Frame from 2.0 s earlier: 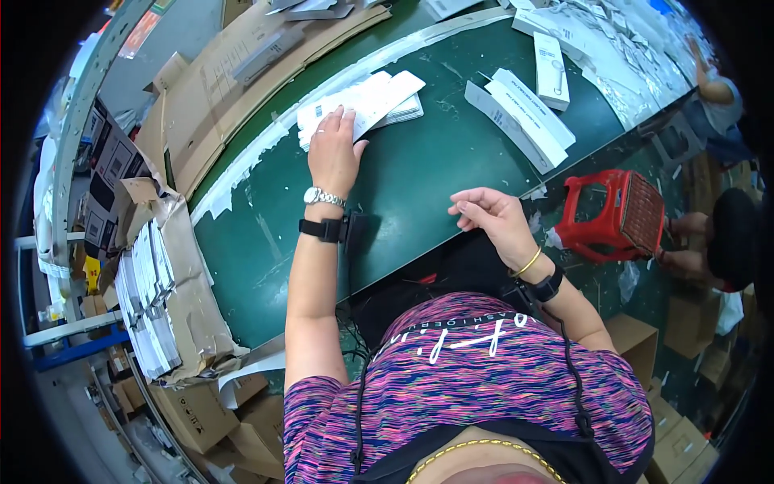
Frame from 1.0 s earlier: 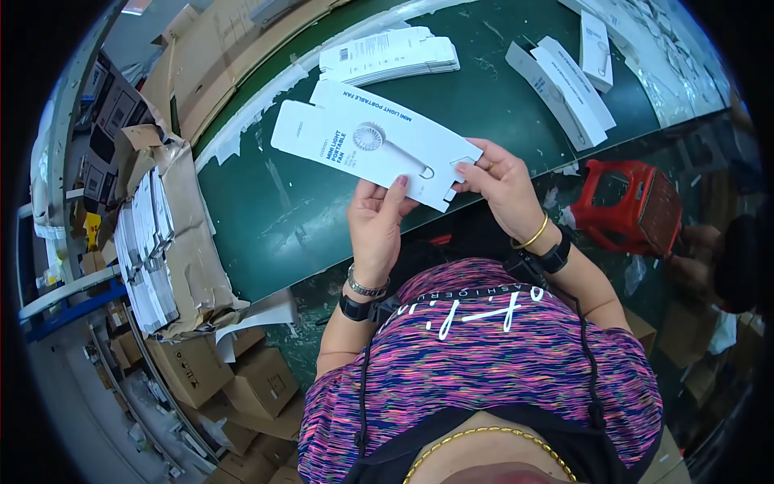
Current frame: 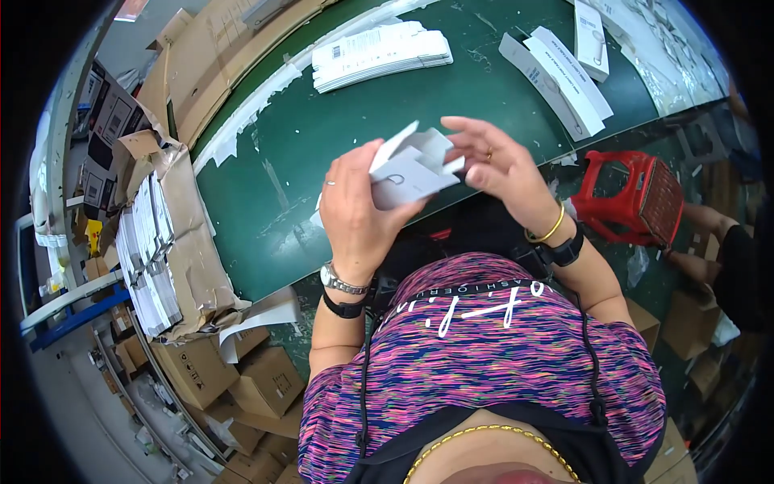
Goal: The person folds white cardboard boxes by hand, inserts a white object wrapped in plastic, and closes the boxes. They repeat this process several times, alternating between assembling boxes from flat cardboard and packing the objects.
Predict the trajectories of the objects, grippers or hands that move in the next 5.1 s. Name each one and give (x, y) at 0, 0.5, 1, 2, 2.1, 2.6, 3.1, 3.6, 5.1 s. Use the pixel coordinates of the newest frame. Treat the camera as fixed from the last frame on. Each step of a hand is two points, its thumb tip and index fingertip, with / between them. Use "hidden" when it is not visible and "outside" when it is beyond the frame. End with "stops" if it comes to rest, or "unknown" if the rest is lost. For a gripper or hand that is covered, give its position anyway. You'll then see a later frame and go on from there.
white cardboard fan box: (405, 173) (412, 167) (397, 181) (409, 198) (411, 200) (421, 222) (423, 207) outside outside
stack of flat white box blanks: (381, 56) (381, 56) (381, 56) (381, 56) (381, 56) (381, 56) (381, 56) (381, 56) (371, 102)
left hand: (420, 199)/(391, 146) (425, 189)/(385, 132) (382, 172)/(377, 152) (451, 229)/(408, 166) (451, 233)/(406, 165) (449, 253)/(426, 168) (443, 254)/(388, 148) (375, 96)/(361, 77) (403, 142)/(384, 121)
right hand: (459, 171)/(445, 129) (435, 196)/(432, 153) (432, 189)/(415, 155) (446, 200)/(425, 175) (446, 201)/(425, 179) (431, 220)/(419, 200) (448, 218)/(428, 181) (512, 138)/(501, 129) (422, 91)/(428, 55)

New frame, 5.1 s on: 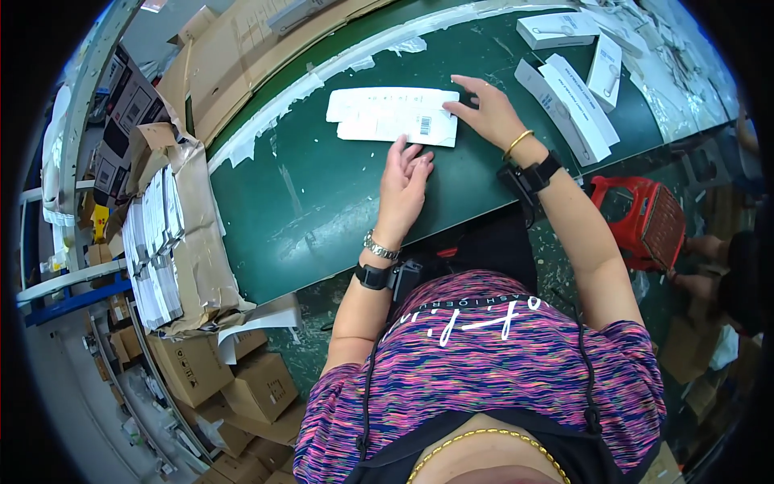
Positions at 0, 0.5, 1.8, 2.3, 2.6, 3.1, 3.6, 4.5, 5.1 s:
stack of flat white box blanks: (394, 116) (375, 118) (387, 105) (378, 115) stops
white cardboard fan box: hidden hidden hidden (411, 189) (412, 211) (421, 213) (426, 181) (420, 203) (440, 199)
left hand: (421, 158)/(404, 136) (412, 153)/(409, 141) (403, 129)/(367, 82) (421, 215)/(403, 147) (420, 234)/(418, 173) (423, 238)/(429, 183) (423, 216)/(394, 157) (410, 197)/(411, 180) (462, 238)/(437, 189)
right hand: (442, 110)/(450, 76) (411, 127)/(411, 97) (453, 171)/(447, 154) (462, 162)/(456, 133) (460, 186)/(458, 169) (471, 202)/(463, 169) (444, 215)/(443, 163) (441, 200)/(429, 195) (455, 196)/(439, 177)

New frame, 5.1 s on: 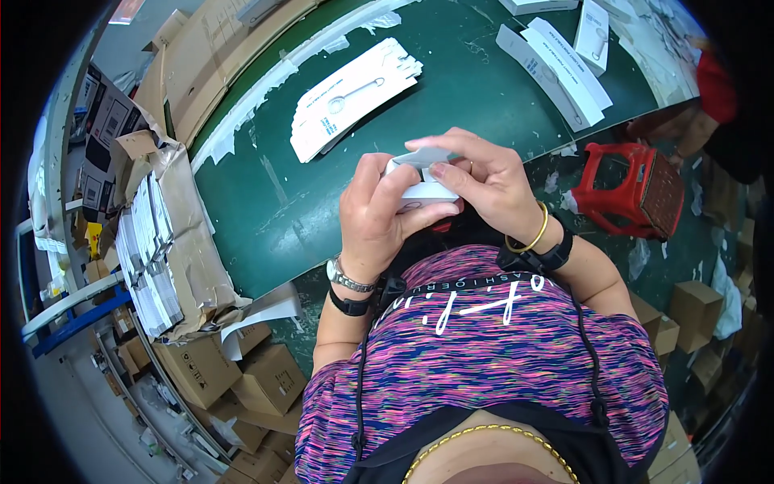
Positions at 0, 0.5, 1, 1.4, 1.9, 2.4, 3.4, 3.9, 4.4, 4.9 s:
white cardboard fan box: (423, 175) (416, 204) (419, 197) (405, 181) outside stops
white cardboard fan box: hidden hidden hidden hidden hidden hidden (423, 182) (431, 195) (437, 144) (416, 156)
left hand: (449, 214)/(416, 164) (441, 239)/(405, 160) (443, 232)/(412, 147) (417, 207)/(381, 130) (371, 112)/(344, 85) (366, 110)/(339, 70) (434, 211)/(418, 136) (428, 220)/(427, 156) (436, 175)/(405, 114) (419, 146)/(395, 118)
right hand: (436, 171)/(417, 152) (433, 206)/(416, 185) (433, 203)/(420, 180) (453, 200)/(438, 156) (540, 78)/(526, 61) (474, 158)/(463, 158) (464, 154)/(451, 127) (470, 172)/(455, 143) (450, 177)/(445, 134) (440, 185)/(433, 146)

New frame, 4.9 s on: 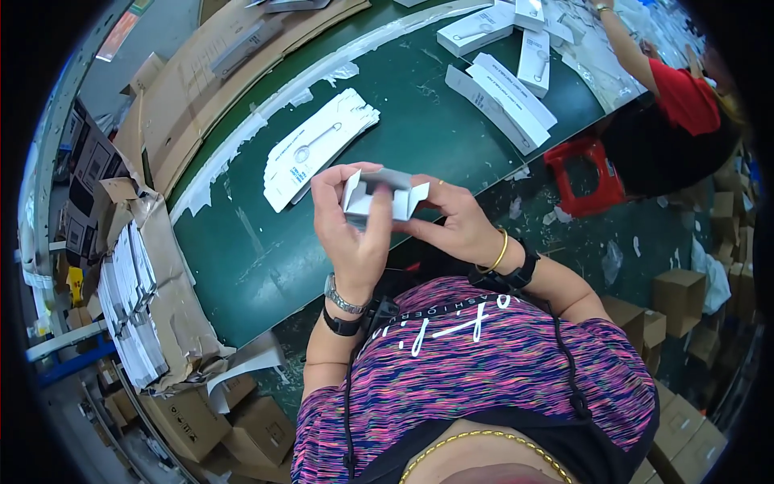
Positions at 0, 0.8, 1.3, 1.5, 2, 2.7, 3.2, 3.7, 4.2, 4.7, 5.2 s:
white cardboard fan box: (381, 200) (374, 204) (384, 220) (380, 226) (393, 237) (393, 228) outside stops
white cardboard fan box: hidden hidden hidden hidden hidden hidden hidden hidden (380, 216) (385, 236) (378, 201)
left hand: (383, 190)/(359, 166) (382, 191)/(371, 168) (417, 233)/(384, 194) (418, 237)/(371, 202) (421, 261)/(404, 187) (410, 238)/(378, 172) (339, 158)/(317, 129) (321, 168)/(318, 140) (399, 244)/(376, 185) (400, 267)/(391, 198) (392, 233)/(365, 183)
right hand: (405, 223)/(395, 189) (397, 194)/(386, 188) (411, 197)/(394, 185) (413, 219)/(392, 193) (406, 236)/(390, 225) (410, 246)/(391, 204) (466, 155)/(454, 146) (423, 202)/(414, 201) (405, 193)/(399, 194) (422, 215)/(404, 203) (411, 203)/(399, 181)

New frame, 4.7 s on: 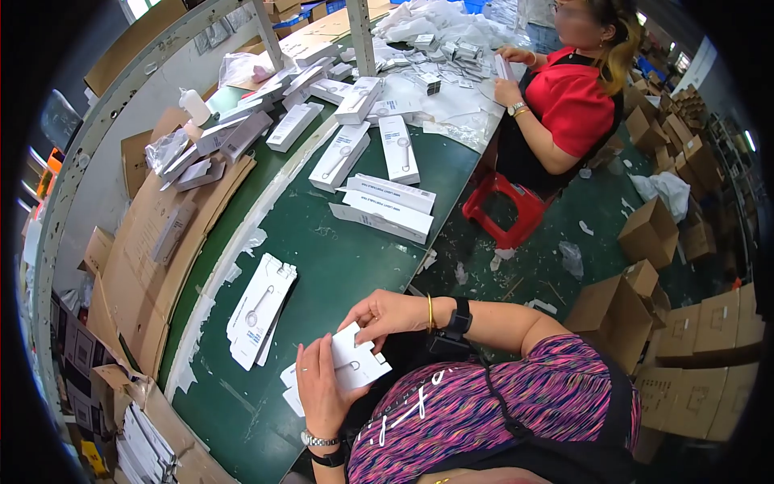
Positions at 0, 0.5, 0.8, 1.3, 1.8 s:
white cardboard fan box: (339, 367) (318, 344) (320, 341) (318, 329) (309, 358)
left hand: (365, 384)/(328, 336) (344, 362)/(302, 334) (339, 355)/(296, 329) (322, 333)/(288, 321) (298, 354)/(293, 343)
right hand: (358, 339)/(342, 335) (341, 337)/(327, 322) (344, 347)/(325, 320) (344, 345)/(325, 313) (335, 352)/(317, 339)

